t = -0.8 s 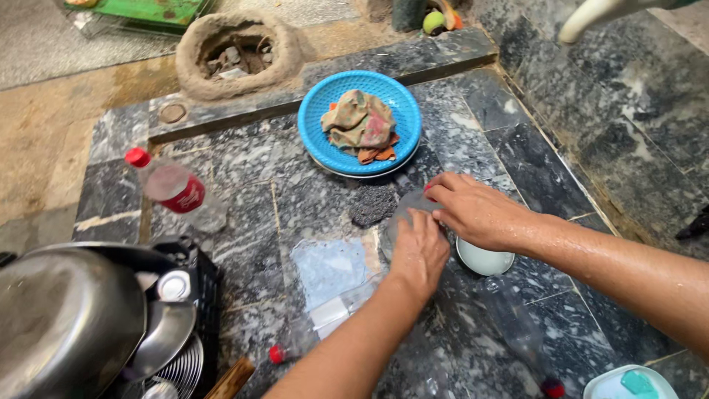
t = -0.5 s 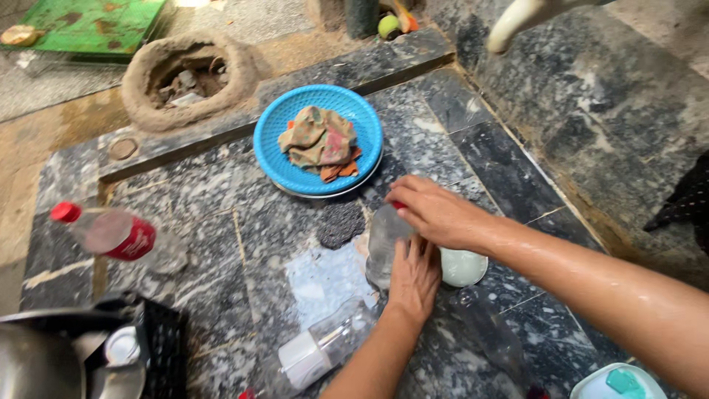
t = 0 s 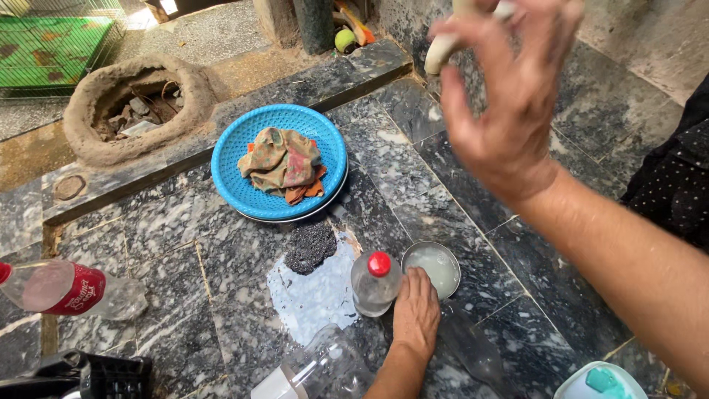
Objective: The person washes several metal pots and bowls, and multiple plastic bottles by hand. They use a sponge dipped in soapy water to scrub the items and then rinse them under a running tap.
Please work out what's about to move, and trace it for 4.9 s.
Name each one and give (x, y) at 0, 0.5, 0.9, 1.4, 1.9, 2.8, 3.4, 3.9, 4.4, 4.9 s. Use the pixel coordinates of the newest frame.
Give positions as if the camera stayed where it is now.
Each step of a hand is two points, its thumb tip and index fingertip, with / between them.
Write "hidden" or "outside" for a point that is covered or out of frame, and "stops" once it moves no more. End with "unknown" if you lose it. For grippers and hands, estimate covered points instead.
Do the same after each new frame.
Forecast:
small steel bowl: (431, 270) (423, 274) (430, 208) (412, 175) (418, 182) (446, 175) (408, 163) (412, 164) (414, 191) (418, 191)
cream plastic tap knob: hidden (453, 17) (462, 11) outside outside outside outside outside outside outside
left hand: (428, 304)/(422, 277) (426, 304)/(423, 299) (425, 213)/(420, 211) (403, 180)/(402, 170) (380, 181)/(392, 175) (401, 173)/(409, 160) (381, 156)/(396, 146) (385, 165)/(392, 160) (389, 188)/(388, 175) (387, 184)/(387, 177)
right hand: (446, 79)/(441, 58) outside outside (444, 108)/(439, 102) (408, 146)/(416, 155) (427, 218)/(403, 188) (429, 125)/(419, 131) (453, 192)/(430, 189) outside outside

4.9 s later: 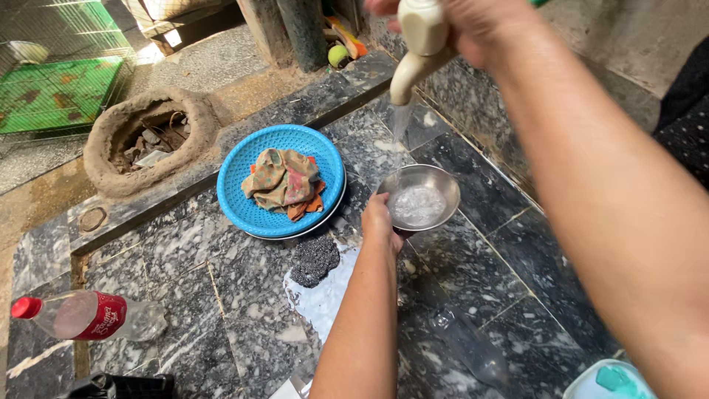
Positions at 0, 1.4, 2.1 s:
small steel bowl: (418, 198) (396, 210) (330, 244)
left hand: (384, 195)/(386, 187) (353, 212)/(361, 203) (313, 263)/(304, 260)
right hand: outside (435, 48)/(451, 35) (344, 223)/(344, 217)

